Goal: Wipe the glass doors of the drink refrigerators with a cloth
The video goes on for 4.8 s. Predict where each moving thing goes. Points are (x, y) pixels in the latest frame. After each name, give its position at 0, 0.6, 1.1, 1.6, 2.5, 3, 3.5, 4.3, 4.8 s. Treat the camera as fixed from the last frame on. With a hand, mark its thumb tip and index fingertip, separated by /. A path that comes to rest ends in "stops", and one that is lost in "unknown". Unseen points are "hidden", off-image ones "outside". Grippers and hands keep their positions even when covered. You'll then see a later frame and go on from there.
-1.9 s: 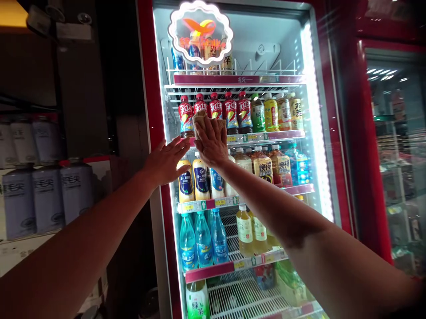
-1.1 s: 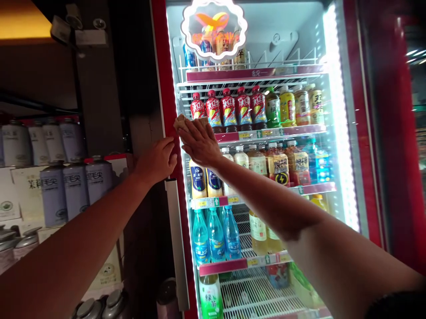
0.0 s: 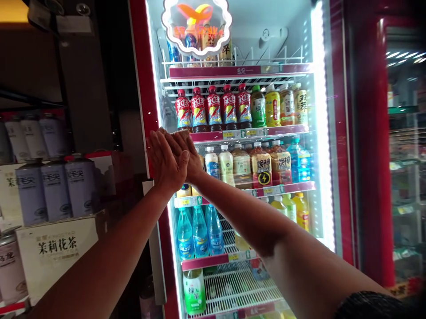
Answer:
beige cleaning cloth: (174, 140) (202, 140) (223, 142) (242, 134) (270, 133) (292, 130) (311, 128) (328, 137) (340, 135)
left hand: (184, 152)/(157, 130) (199, 158)/(186, 137) (202, 159)/(185, 139) (200, 160)/(189, 140) (206, 161)/(188, 142) (206, 162)/(186, 143) (211, 165)/(193, 142) unknown
right hand: (166, 161)/(160, 142) (199, 158)/(192, 141) (219, 160)/(214, 142) (235, 154)/(231, 135) (265, 150)/(260, 133) (281, 148)/(277, 131) (298, 145)/(296, 128) (322, 152)/(312, 138) (326, 151)/(324, 134)

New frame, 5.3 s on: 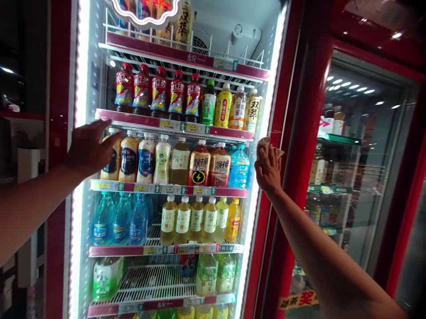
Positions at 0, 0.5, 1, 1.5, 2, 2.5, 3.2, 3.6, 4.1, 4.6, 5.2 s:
beige cleaning cloth: (269, 150) (263, 150) (248, 146) (237, 146) (218, 143) (201, 138) (167, 137) (156, 133) (133, 130) (108, 128) (75, 130)
left hand: (118, 142)/(119, 132) (135, 155)/(124, 133) (136, 154)/(134, 134) (137, 155)/(133, 135) (137, 157)/(134, 135) (138, 159)/(134, 136) (133, 159)/(131, 140) (118, 158)/(127, 147) (99, 166)/(112, 152) (90, 156)/(87, 132) (59, 142)/(51, 109)
right hand: (256, 162)/(259, 146) (248, 161)/(253, 145) (232, 160)/(237, 142) (222, 156)/(230, 138) (204, 154)/(211, 136) (189, 152)/(193, 132) (154, 153)/(156, 133) (139, 148)/(145, 130) (118, 146)/(121, 127) (94, 147)/(96, 126) (64, 152)/(60, 132)

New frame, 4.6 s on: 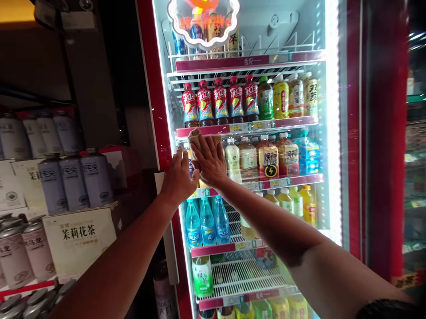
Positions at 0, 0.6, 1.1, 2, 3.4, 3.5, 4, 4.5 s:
beige cleaning cloth: (202, 143) (179, 150) (173, 156) (177, 165) (237, 150) (236, 153) (248, 155) (270, 152)
left hand: (197, 170)/(188, 150) (169, 163)/(160, 137) (167, 164)/(162, 137) (198, 192)/(175, 165) (201, 178)/(185, 161) (201, 178)/(186, 161) (201, 179)/(192, 161) (206, 178)/(196, 161)
right hand: (193, 161)/(191, 144) (175, 170)/(169, 154) (168, 176)/(161, 163) (177, 185)/(169, 169) (229, 171)/(226, 153) (232, 175)/(227, 158) (242, 175)/(239, 158) (261, 172)/(259, 154)

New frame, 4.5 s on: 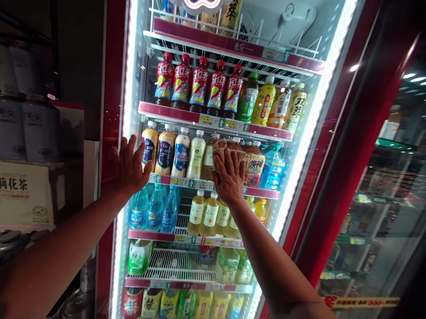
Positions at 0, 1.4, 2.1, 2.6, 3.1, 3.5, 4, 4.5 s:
beige cleaning cloth: (227, 154) (264, 164) (294, 160) (319, 156) (315, 166) (313, 172) (303, 174) (291, 168)
left hand: (152, 162)/(146, 141) (221, 173)/(225, 153) (221, 173)/(225, 153) (221, 172)/(225, 153) (221, 172)/(226, 153) (221, 175)/(224, 157) (221, 179)/(227, 159) (220, 182)/(228, 164)
right hand: (214, 172)/(215, 153) (249, 176)/(254, 159) (275, 171)/(282, 153) (295, 166)/(305, 151) (294, 176)/(305, 161) (294, 181)/(301, 165) (283, 184)/(291, 168) (273, 180)/(280, 164)

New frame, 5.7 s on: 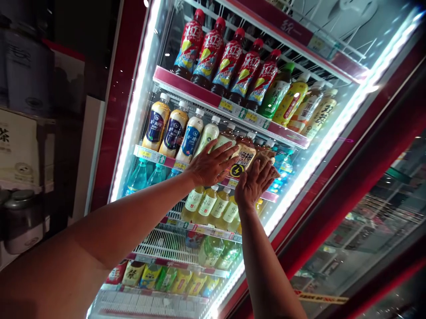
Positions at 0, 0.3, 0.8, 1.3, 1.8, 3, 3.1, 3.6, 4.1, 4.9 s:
beige cleaning cloth: (264, 166) (267, 161) (249, 159) (240, 155) (229, 150) (175, 133) (173, 138) (155, 139) (137, 133) (92, 129)
left hand: (227, 173)/(239, 159) (226, 169)/(235, 155) (213, 168)/(225, 150) (190, 167)/(202, 150) (173, 163)/(182, 144) (145, 160)/(140, 130) (148, 164)/(141, 129) (135, 144)/(131, 103) (126, 150)/(117, 101) outside
right hand: (245, 174)/(260, 159) (248, 168)/(264, 155) (231, 166)/(247, 152) (218, 164)/(234, 148) (208, 158)/(222, 141) (156, 145)/(163, 127) (153, 149)/(158, 132) (131, 147)/(129, 124) (111, 142)/(110, 121) (71, 148)/(65, 131)

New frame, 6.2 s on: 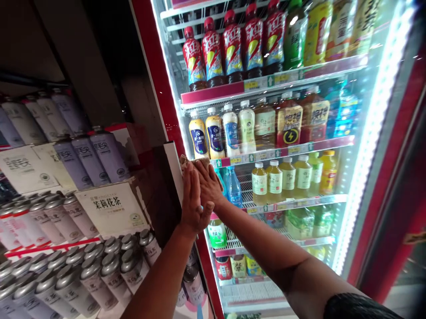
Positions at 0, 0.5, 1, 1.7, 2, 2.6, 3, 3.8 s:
beige cleaning cloth: (192, 167) (205, 166) (230, 160) (276, 144) (269, 151) (296, 143) (299, 150) (344, 135)
left hand: (213, 206)/(195, 171) (207, 188)/(189, 167) (215, 168)/(194, 154) (217, 170)/(198, 155) (217, 170)/(197, 156) (265, 162)/(265, 140) (276, 161)/(276, 140) unknown
right hand: (188, 186)/(183, 169) (201, 185)/(198, 169) (225, 177)/(223, 161) (258, 164)/(268, 146) (259, 169)/(265, 153) (279, 164)/(292, 145) (288, 168)/(294, 150) (314, 151)/(335, 129)

